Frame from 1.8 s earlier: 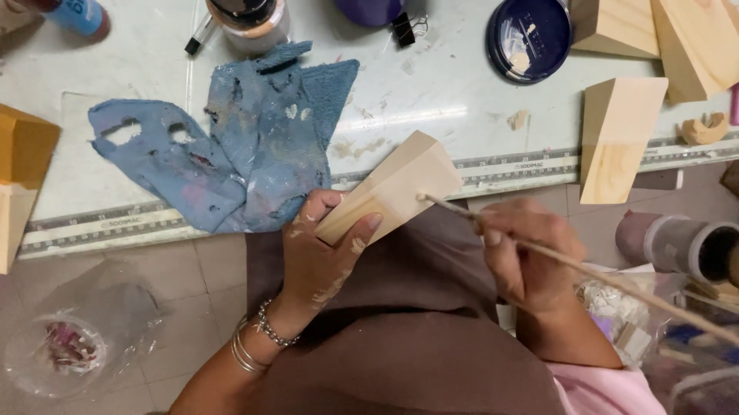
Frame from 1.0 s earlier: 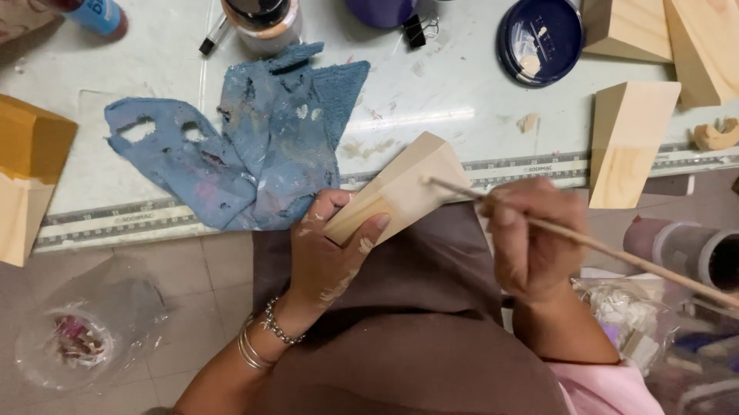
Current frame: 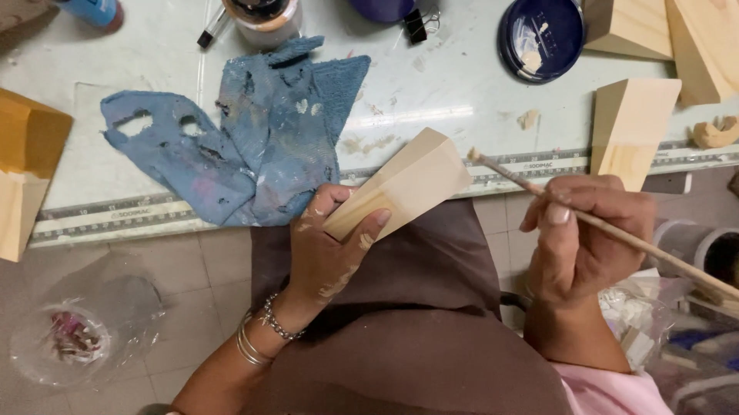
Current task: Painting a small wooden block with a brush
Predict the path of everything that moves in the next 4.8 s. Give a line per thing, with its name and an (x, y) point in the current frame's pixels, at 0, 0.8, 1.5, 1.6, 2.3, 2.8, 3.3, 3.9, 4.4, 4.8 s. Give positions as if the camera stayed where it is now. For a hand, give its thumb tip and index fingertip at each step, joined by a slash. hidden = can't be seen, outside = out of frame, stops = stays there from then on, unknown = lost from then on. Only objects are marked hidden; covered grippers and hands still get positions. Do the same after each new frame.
long wooden paintbrush: (624, 236) (603, 271) (659, 207) (694, 144) (679, 136) (585, 280) (501, 319) (518, 321) (507, 320) (503, 322)
right hand: (554, 205)/(559, 208) (519, 233)/(514, 259) (597, 175)/(607, 177) (647, 119)/(653, 124) (640, 115)/(639, 117) (505, 237)/(507, 233) (457, 314)/(461, 275) (469, 306)/(474, 276) (450, 289)/(459, 273) (452, 294)/(458, 279)

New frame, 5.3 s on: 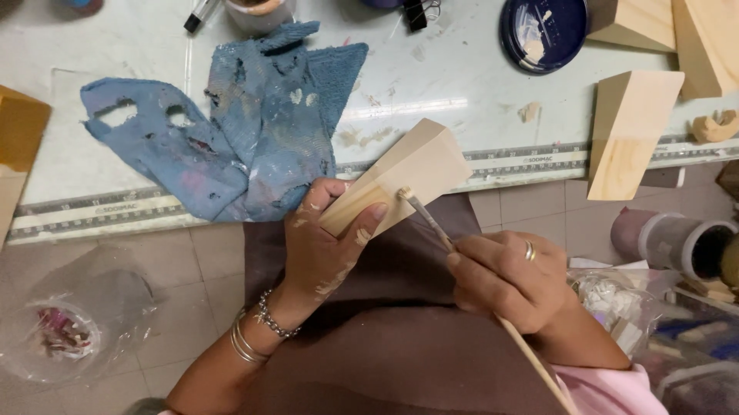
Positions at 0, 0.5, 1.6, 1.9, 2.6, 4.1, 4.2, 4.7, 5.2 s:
half-painted cream wooden wedge block: (398, 179) (398, 177) (397, 177) (396, 179) (397, 178) (379, 182) (382, 184) (394, 180) (397, 179)
long wooden paintbrush: (497, 314) (523, 309) (531, 305) (589, 280) (549, 278) (655, 312) (630, 308) (611, 265) (626, 259)
right hand: (447, 284)/(447, 265) (467, 275)/(464, 275) (484, 243)/(492, 258) (526, 235)/(532, 234) (496, 227)/(494, 246) (583, 268)/(578, 258) (554, 267)/(556, 257) (517, 231)/(516, 229) (555, 226)/(548, 225)

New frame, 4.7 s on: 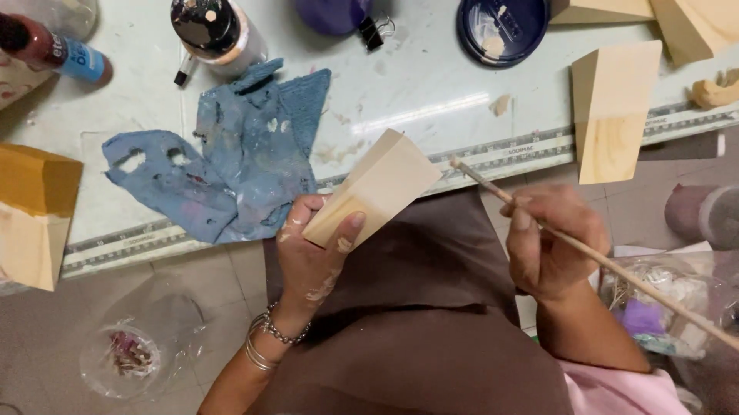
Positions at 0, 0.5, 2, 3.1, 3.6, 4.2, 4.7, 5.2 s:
half-painted cream wooden wedge block: (374, 189) (375, 189) (370, 207) (358, 205) stops
long wooden paintbrush: (589, 251) (585, 243) (657, 173) (552, 273) (527, 302) (512, 307) (532, 294) (510, 314)
left hand: (358, 216)/(331, 205) (360, 217)/(337, 210) (349, 226)/(328, 196) (326, 234)/(351, 209) (326, 232)/(350, 202) (330, 224)/(342, 207) stops
right hand: (491, 226)/(492, 224) (514, 217)/(509, 217) (599, 136)/(600, 134) (505, 262)/(506, 257) (477, 280)/(473, 269) (459, 278)/(458, 274) (497, 245)/(490, 246) (459, 284)/(455, 282)

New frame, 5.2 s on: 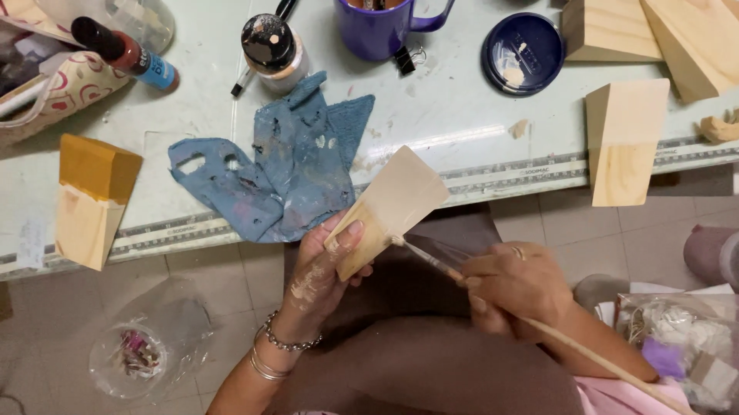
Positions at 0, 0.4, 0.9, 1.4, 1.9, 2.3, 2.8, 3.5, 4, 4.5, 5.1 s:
long wooden paintbrush: (525, 319) (560, 302) (531, 304) (511, 318) (521, 316) (518, 304) (497, 326) (577, 236) (587, 268) (582, 282) (550, 299)
right hand: (478, 288)/(474, 288) (497, 272)/(499, 284) (481, 280)/(489, 280) (465, 292)/(468, 292) (469, 288)/(481, 292) (491, 285)/(490, 273) (467, 313)/(464, 293) (523, 226)/(517, 225) (508, 243)/(502, 246) (507, 252)/(497, 265) (478, 267)/(485, 281)

